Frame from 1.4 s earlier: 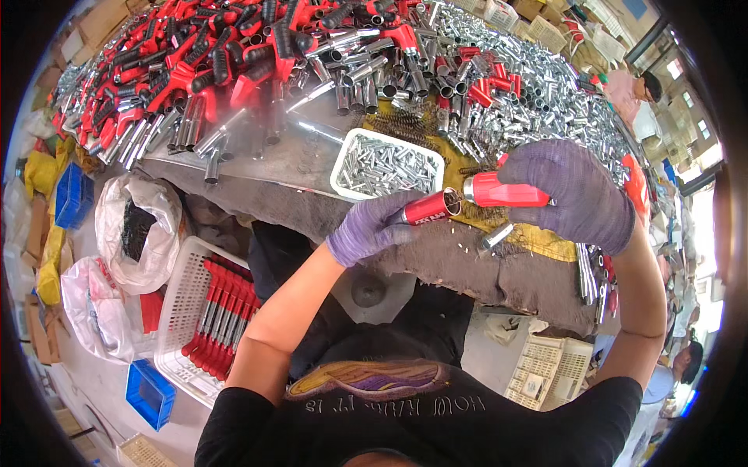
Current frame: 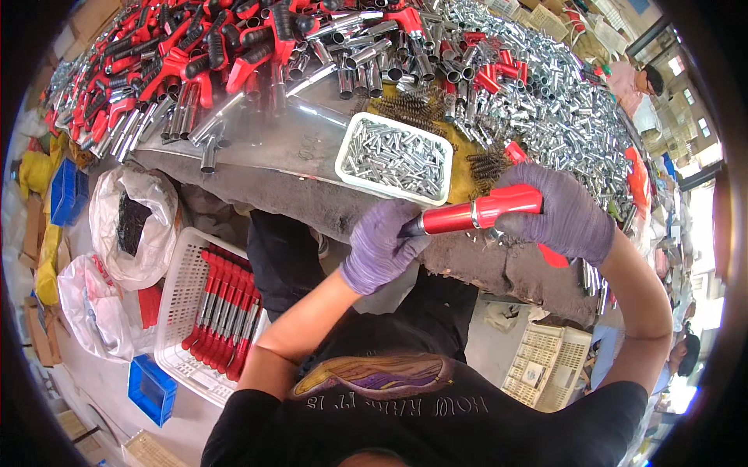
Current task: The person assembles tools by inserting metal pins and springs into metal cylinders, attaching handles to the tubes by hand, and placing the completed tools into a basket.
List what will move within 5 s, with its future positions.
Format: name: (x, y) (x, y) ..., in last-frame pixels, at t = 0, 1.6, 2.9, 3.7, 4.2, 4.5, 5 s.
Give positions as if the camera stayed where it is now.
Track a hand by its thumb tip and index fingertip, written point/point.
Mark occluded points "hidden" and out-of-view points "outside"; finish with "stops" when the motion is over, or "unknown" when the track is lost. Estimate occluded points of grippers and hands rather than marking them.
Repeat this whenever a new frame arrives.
red and black pistol-grip handle: (514, 201) (517, 228) (505, 293) (499, 263) (495, 239) (413, 245) (388, 292)
chrome barrel with red sleeve: (432, 221) (437, 231) (440, 260) (436, 237) (407, 196) (324, 207) (426, 234)
left hand: (428, 242)/(420, 213) (429, 240)/(425, 214) (422, 259)/(431, 244) (413, 249)/(426, 227) (366, 181)/(362, 138) (265, 150)/(271, 167) (443, 253)/(435, 233)
right hand: (504, 227)/(506, 190) (509, 250)/(508, 218) (505, 300)/(495, 290) (498, 283)/(484, 291) (488, 263)/(474, 254) (431, 246)/(438, 217) (462, 126)/(463, 121)

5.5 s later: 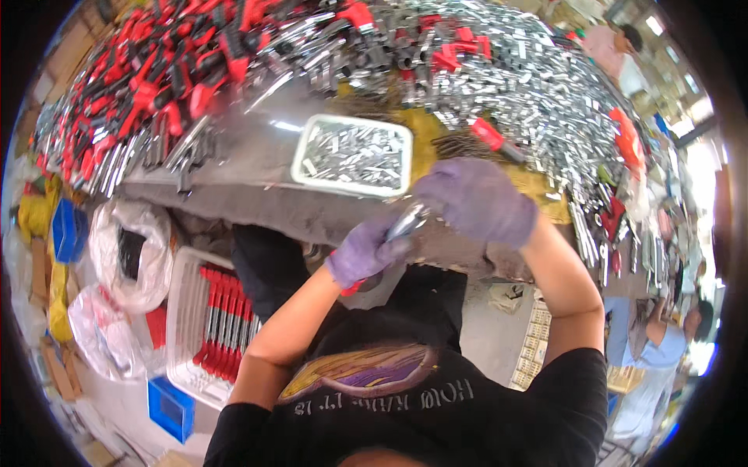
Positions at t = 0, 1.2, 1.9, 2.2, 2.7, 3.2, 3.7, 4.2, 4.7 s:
red and black pistol-grip handle: (349, 286) (380, 278) (367, 286) (350, 289) (325, 257) (327, 263) (405, 298) (399, 298) (377, 287)
chrome barrel with red sleeve: (403, 225) (367, 229) (387, 224) (405, 227) (413, 234) (407, 240) (389, 288) (381, 289) (361, 281)
left hand: (411, 243)/(410, 230) (388, 251)/(380, 244) (398, 243)/(393, 240) (417, 247)/(413, 235) (418, 255)/(412, 236) (414, 263)/(406, 246) (379, 277)/(386, 277) (404, 298)/(408, 298) (378, 280)/(386, 281)
right hand: (433, 203)/(423, 190) (566, 109)/(566, 105) (542, 109)/(541, 95) (444, 218)/(428, 209) (431, 235)/(418, 209) (415, 248)/(423, 209) (405, 309)/(402, 285) (394, 309)/(395, 290) (374, 298)/(376, 280)

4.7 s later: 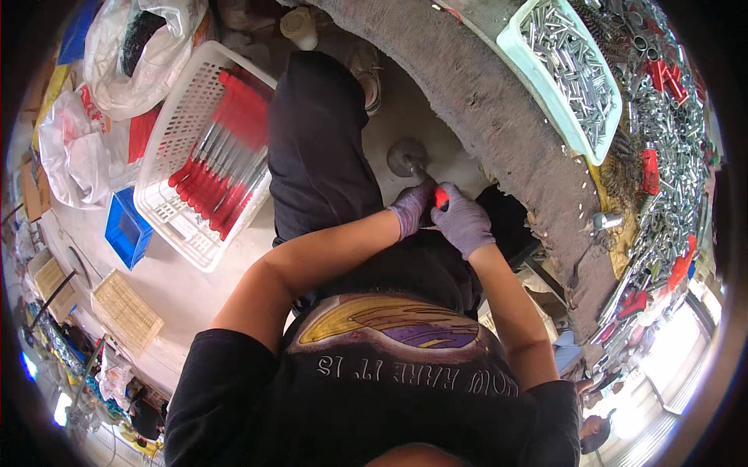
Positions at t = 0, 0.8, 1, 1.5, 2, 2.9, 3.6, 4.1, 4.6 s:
red and black pistol-grip handle: (442, 198) (476, 226) (486, 235) (512, 259) (363, 256) (231, 198) (211, 198) hidden hidden
chrome barrel with red sleeve: (423, 176) (435, 172) (439, 171) (451, 167) (193, 166) (148, 168) (245, 149) hidden hidden
small silver metal nozzle: hidden hidden hidden hidden (110, 133) (114, 154) hidden hidden hidden
left hand: (438, 185)/(445, 192) (451, 217)/(456, 207) (471, 194)/(474, 189) (373, 67)/(380, 79) (78, 124)/(83, 91) (92, 148)/(105, 137) (242, 162)/(235, 151) (233, 210)/(225, 198) (237, 98)/(226, 77)
right hand: (433, 209)/(444, 189) (428, 184)/(438, 175) (438, 188)/(444, 178) (529, 224)/(499, 222) (355, 174)/(340, 212) (217, 215)/(226, 155) (321, 198)/(323, 184) (296, 228)/(297, 207) (642, 238)/(644, 233)

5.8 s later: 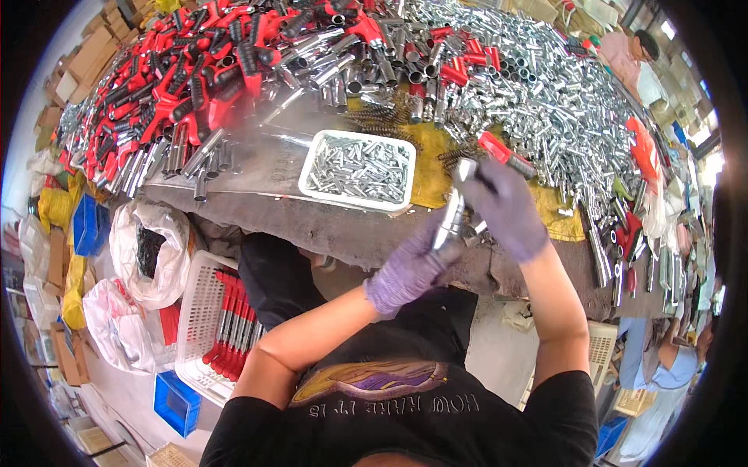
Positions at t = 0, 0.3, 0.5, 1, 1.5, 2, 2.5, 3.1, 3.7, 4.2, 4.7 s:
slim silver metal cylinder: (450, 217) (385, 218) (353, 210) (380, 202) (387, 213) (387, 206) (383, 189) (379, 242) hidden hidden hidden
chrome outer tube: hidden hidden hidden hidden hidden hidden (459, 124) (440, 167) (392, 265) (360, 261) (339, 257)
left hand: (460, 247)/(454, 210) (389, 254)/(390, 227) (365, 245)/(362, 222) (383, 223)/(380, 208) (382, 232)/(379, 202) (377, 226)/(379, 204) (367, 214)/(372, 199) (364, 249)/(375, 247) (386, 285)/(401, 266) (352, 284)/(365, 273) (332, 281)/(347, 275)
right hand: (460, 186)/(469, 187) (418, 108)/(412, 91) (436, 94)/(438, 80) (474, 124)/(470, 119) (407, 198)/(385, 187) (418, 76)/(426, 69) (445, 119)/(447, 110) (460, 146)/(457, 117) (383, 214)/(397, 227) (387, 175)/(381, 167) (390, 172)/(382, 160)

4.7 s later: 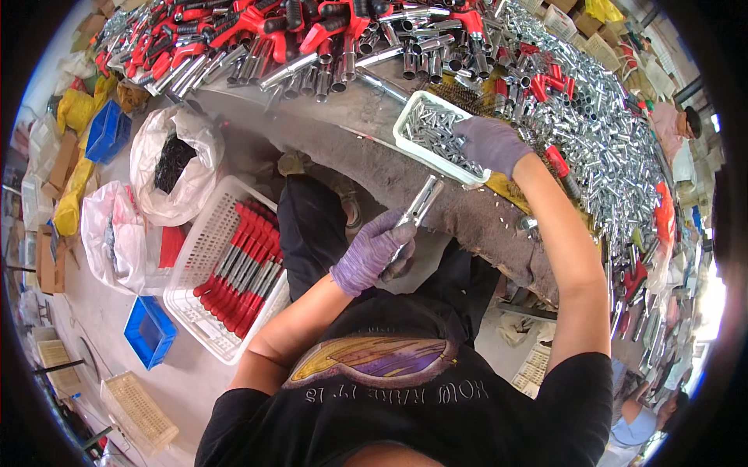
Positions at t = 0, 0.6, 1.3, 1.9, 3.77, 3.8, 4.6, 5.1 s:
chrome outer tube: (420, 205) (430, 206) (465, 228) (463, 187) (497, 178) (496, 178) (506, 193) (501, 180)
red metal sleeve: hidden hidden hidden hidden (535, 138) (525, 138) (548, 141) (553, 167)
left hand: (410, 226)/(418, 226) (430, 229)/(429, 214) (461, 248)/(467, 228) (476, 200)/(480, 178) (489, 201)/(487, 176) (488, 201)/(485, 176) (492, 219)/(489, 186) (491, 202)/(489, 178)
right hand: (469, 147)/(462, 135) (439, 225)/(440, 209) (463, 234)/(472, 213) (471, 157)/(485, 162) (544, 150)/(544, 121) (532, 147)/(531, 120) (578, 145)/(555, 131) (561, 177)/(561, 144)

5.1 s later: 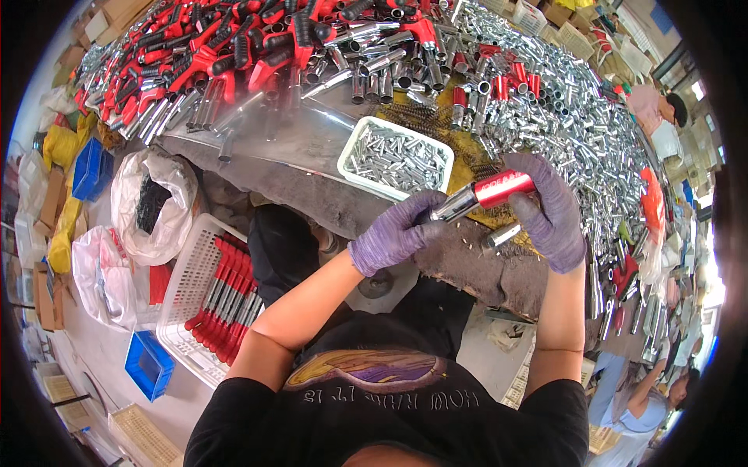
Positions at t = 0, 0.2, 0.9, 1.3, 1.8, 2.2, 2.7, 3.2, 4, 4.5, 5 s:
red and black pistol-grip handle: (530, 176) (530, 176) (530, 176) (530, 176) (530, 176) (530, 176) (530, 176) (530, 176) (552, 180) (515, 197) (501, 207)
chrome outer tube: (455, 204) (445, 197) (388, 199) (391, 192) (386, 190) (386, 189) (383, 190) (380, 195) (401, 203) (403, 208) (401, 220)
red metal sleeve: (504, 188) (487, 171) (421, 185) (422, 171) (415, 168) (414, 167) (412, 167) (410, 177) (438, 196) (444, 205) (442, 218)
left hand: (443, 230)/(443, 202) (433, 222)/(436, 195) (410, 215)/(411, 176) (403, 207)/(400, 173) (398, 201)/(399, 171) (397, 199)/(397, 173) (395, 202)/(396, 171) (392, 211)/(391, 180) (410, 223)/(416, 190) (409, 232)/(418, 197) (412, 238)/(414, 201)
right hand: (514, 198)/(512, 161) (497, 182)/(492, 141) (447, 137)/(443, 124) (458, 127)/(453, 118) (479, 120)/(474, 113) (484, 121)/(484, 114) (498, 118)/(487, 106) (547, 150)/(542, 121) (561, 192)/(550, 159) (522, 217)/(512, 177) (491, 229)/(496, 195)

